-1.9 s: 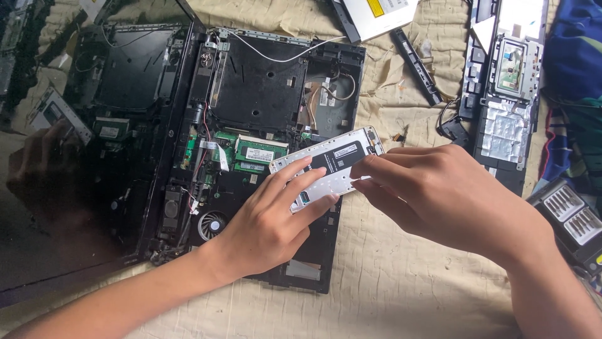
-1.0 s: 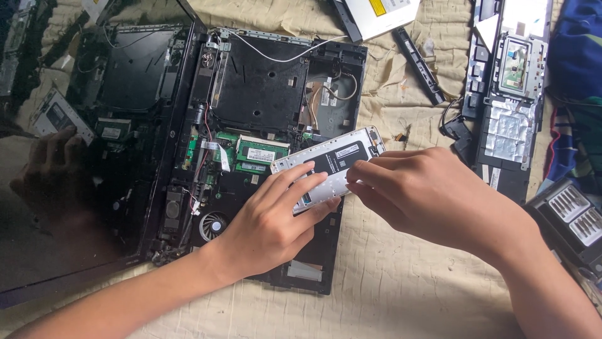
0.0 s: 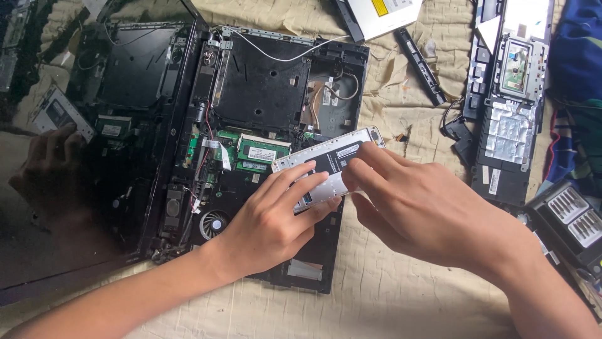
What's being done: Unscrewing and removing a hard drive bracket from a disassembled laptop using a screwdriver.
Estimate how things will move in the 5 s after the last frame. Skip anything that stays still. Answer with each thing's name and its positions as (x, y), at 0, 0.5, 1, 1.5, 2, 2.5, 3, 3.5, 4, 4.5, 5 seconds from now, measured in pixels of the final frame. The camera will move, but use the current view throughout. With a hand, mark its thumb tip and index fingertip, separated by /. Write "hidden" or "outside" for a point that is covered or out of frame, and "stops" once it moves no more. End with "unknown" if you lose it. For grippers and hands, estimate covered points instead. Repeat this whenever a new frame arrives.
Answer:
right hand: (356, 201)/(359, 194) (360, 197)/(351, 186) (357, 196)/(351, 189) (362, 201)/(348, 184) (353, 197)/(362, 196) (359, 201)/(360, 197) (357, 199)/(367, 201) (364, 200)/(362, 196) (361, 194)/(365, 187) (355, 197)/(359, 190) (361, 197)/(353, 183)

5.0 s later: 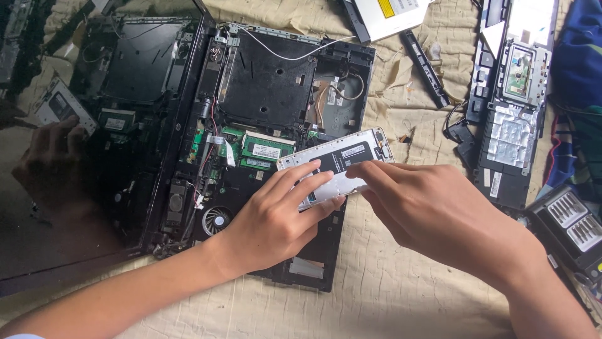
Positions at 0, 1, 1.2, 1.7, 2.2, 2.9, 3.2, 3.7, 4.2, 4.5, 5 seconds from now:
silver phone frame with black label: (336, 168) (336, 168) (336, 168) (336, 168) (337, 169) (333, 169) (335, 168) (332, 165) (323, 165) (322, 160) (318, 161)
white precision screwdriver: hidden hidden hidden (363, 189) (490, 131) (453, 123) (418, 115) (345, 80) (235, 36) (239, 46) (237, 48)
left hand: (320, 213)/(342, 198) (314, 201)/(332, 183) (315, 200)/(334, 178) (316, 199)/(334, 182) (314, 202)/(330, 188) (319, 209)/(341, 188) (317, 211)/(340, 190) (316, 211)/(334, 191) (309, 211)/(327, 187) (311, 202)/(328, 183) (309, 198)/(325, 184)
right hand: (367, 196)/(359, 181) (359, 187)/(366, 194) (356, 182)/(361, 170) (359, 196)/(379, 205) (478, 123)/(465, 108) (428, 113)/(430, 95) (402, 110)/(415, 91) (328, 90)/(324, 76) (219, 36)/(226, 39) (228, 48)/(227, 44) (227, 51)/(227, 48)

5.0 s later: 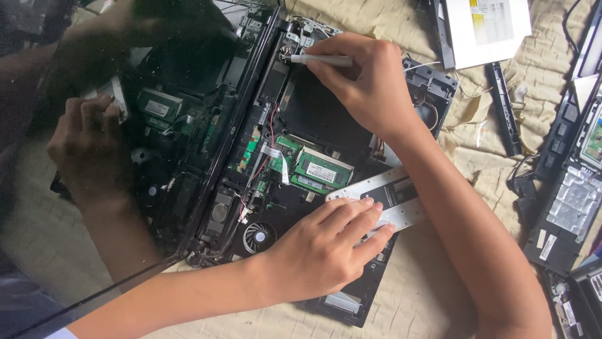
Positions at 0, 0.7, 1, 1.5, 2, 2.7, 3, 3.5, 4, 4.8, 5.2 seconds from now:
silver phone frame with black label: (384, 202) (386, 200) (387, 200) (388, 201) (390, 202) (399, 212) (401, 211) (397, 208) stops
white precision screwdriver: (320, 59) (322, 60) (322, 58) (323, 60) (459, 61) (473, 262) (437, 258) (427, 256) (436, 251) (438, 259) (426, 250)
left hand: (367, 240)/(389, 229) (361, 243)/(387, 231) (361, 243)/(386, 231) (363, 243)/(386, 232) (369, 256)/(393, 240) (383, 262)/(380, 238) (386, 268)/(383, 243) (385, 264)/(383, 254) (380, 256)/(381, 248) (381, 259)/(381, 252) (377, 241)/(384, 234)
right hand: (308, 61)/(307, 57) (314, 60)/(311, 57) (318, 48)/(324, 74) (314, 59)/(321, 69) (438, 67)/(454, 46) (459, 264)/(461, 248) (438, 258)/(432, 274) (425, 253)/(411, 263) (442, 252)/(431, 260) (435, 270)/(436, 264) (417, 264)/(419, 248)

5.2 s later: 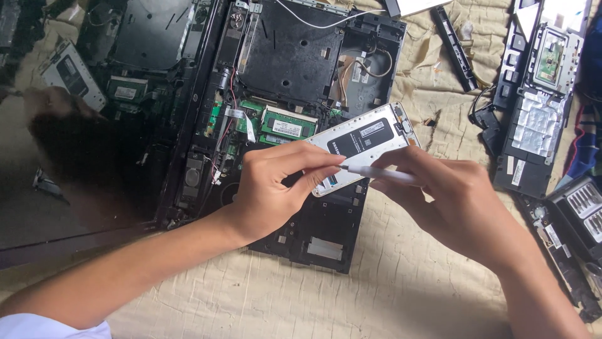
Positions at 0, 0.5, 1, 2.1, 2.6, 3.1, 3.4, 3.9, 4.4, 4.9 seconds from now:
white precision screwdriver: (386, 174) (380, 174) (381, 176) (382, 175) (388, 181) (382, 184) (382, 185) (390, 198) (392, 207) (389, 206)
left hand: (337, 171)/(342, 161) (331, 166)/(335, 159) (334, 173)/(338, 162) (335, 175)/(338, 165) (332, 178)/(336, 165) (334, 181)/(336, 171) (331, 179)/(335, 171) (342, 205)/(347, 196) (344, 215)/(349, 204) (346, 209)/(349, 201)
right hand: (380, 190)/(380, 174) (377, 187)/(375, 172) (377, 189)/(375, 174) (380, 191)/(379, 173) (378, 181)/(387, 177) (377, 182)/(383, 178) (376, 184)/(380, 177) (393, 211)/(386, 190) (397, 216)/(387, 200) (400, 214)/(384, 201)

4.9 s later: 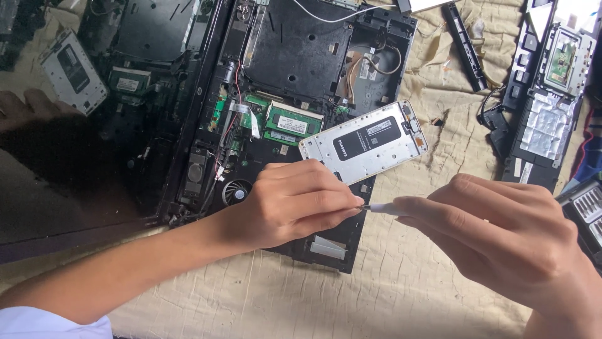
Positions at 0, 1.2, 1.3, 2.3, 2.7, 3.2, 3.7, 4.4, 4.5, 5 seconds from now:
silver phone frame with black label: (363, 145) (363, 145) (363, 145) (363, 145) (363, 145) (362, 139) (362, 145) (376, 144) (379, 143) (386, 149)
white precision screwdriver: (400, 208) (404, 197) (425, 183) (430, 162) (406, 137) (409, 147) (434, 140) (405, 151) (394, 149) (360, 145)
left hand: (355, 211)/(358, 202) (359, 206)/(362, 174) (359, 206)/(362, 170) (357, 273)/(326, 265) (365, 231)/(372, 200) (358, 215)/(359, 193) (365, 238)/(381, 192) (349, 201)/(363, 172) (352, 200)/(363, 166) (351, 198)/(369, 168)
right hand: (410, 216)/(395, 203) (407, 214)/(402, 194) (424, 195)/(423, 187) (438, 167)/(428, 157) (403, 139)/(405, 138) (416, 154)/(411, 144) (442, 144)/(435, 133) (409, 155)/(411, 146) (396, 150)/(401, 149) (379, 143)/(372, 147)

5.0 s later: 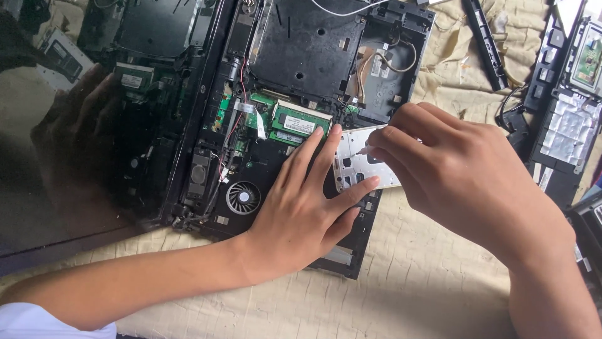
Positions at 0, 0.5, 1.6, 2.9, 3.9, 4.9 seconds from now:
white precision screwdriver: (368, 151) (368, 149) (367, 150) (358, 148) (369, 191) (370, 199)
left hand: (357, 204)/(378, 175) (356, 203)/(377, 176) (357, 203)/(378, 176) (358, 203)/(375, 175) (357, 197)/(352, 194) (361, 206)/(351, 197)
right hand: (389, 148)/(381, 153) (389, 147)/(385, 152) (379, 150)/(387, 153) (360, 155)/(370, 154) (385, 200)/(376, 187) (386, 210)/(378, 194)

